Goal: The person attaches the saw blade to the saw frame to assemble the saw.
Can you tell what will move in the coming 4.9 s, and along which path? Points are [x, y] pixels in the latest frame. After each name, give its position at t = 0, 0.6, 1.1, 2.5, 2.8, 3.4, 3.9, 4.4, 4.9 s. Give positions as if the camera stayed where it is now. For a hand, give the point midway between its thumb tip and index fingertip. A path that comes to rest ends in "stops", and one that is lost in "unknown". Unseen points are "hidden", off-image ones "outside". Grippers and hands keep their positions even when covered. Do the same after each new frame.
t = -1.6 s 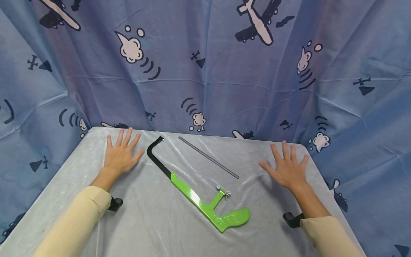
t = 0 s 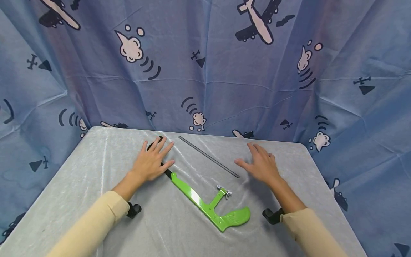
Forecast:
left hand: [181, 152] [192, 161] [198, 165] [212, 182] [213, 185] [218, 192] [223, 197] [226, 198] [228, 198]
right hand: [249, 151] [239, 156] [235, 160] [227, 166] stops

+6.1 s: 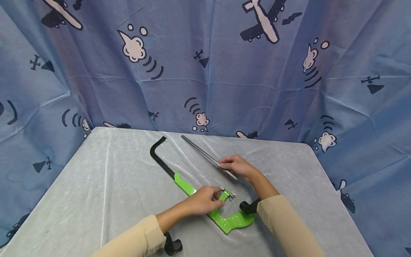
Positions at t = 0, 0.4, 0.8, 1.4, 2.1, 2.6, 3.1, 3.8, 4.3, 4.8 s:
metal saw blade: [209, 157] [209, 157] [206, 157] [203, 158] [199, 158] [195, 158] stops
left hand: [230, 196] [230, 198] [229, 201] [228, 204] stops
right hand: [226, 164] [226, 165] [224, 165] [221, 166] [218, 166] [214, 166] [213, 166] [212, 168] [213, 171] [213, 172]

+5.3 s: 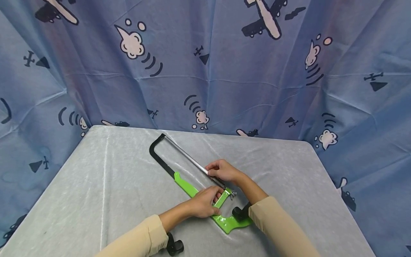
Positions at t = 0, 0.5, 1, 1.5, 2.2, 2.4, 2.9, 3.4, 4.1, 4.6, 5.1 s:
right hand: [213, 171] [213, 172] [213, 171] [225, 174] [240, 189] [241, 191] [243, 193] [243, 194] [240, 203] stops

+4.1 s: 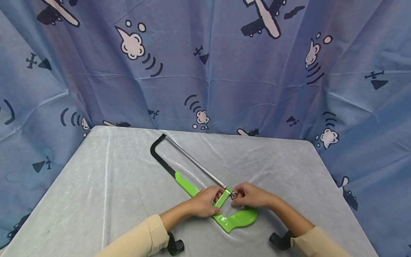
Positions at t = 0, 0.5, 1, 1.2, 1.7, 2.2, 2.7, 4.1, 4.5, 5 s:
right hand: [240, 202] [240, 203] [240, 201] [241, 201] [242, 199] [240, 194] [243, 193] [241, 201] stops

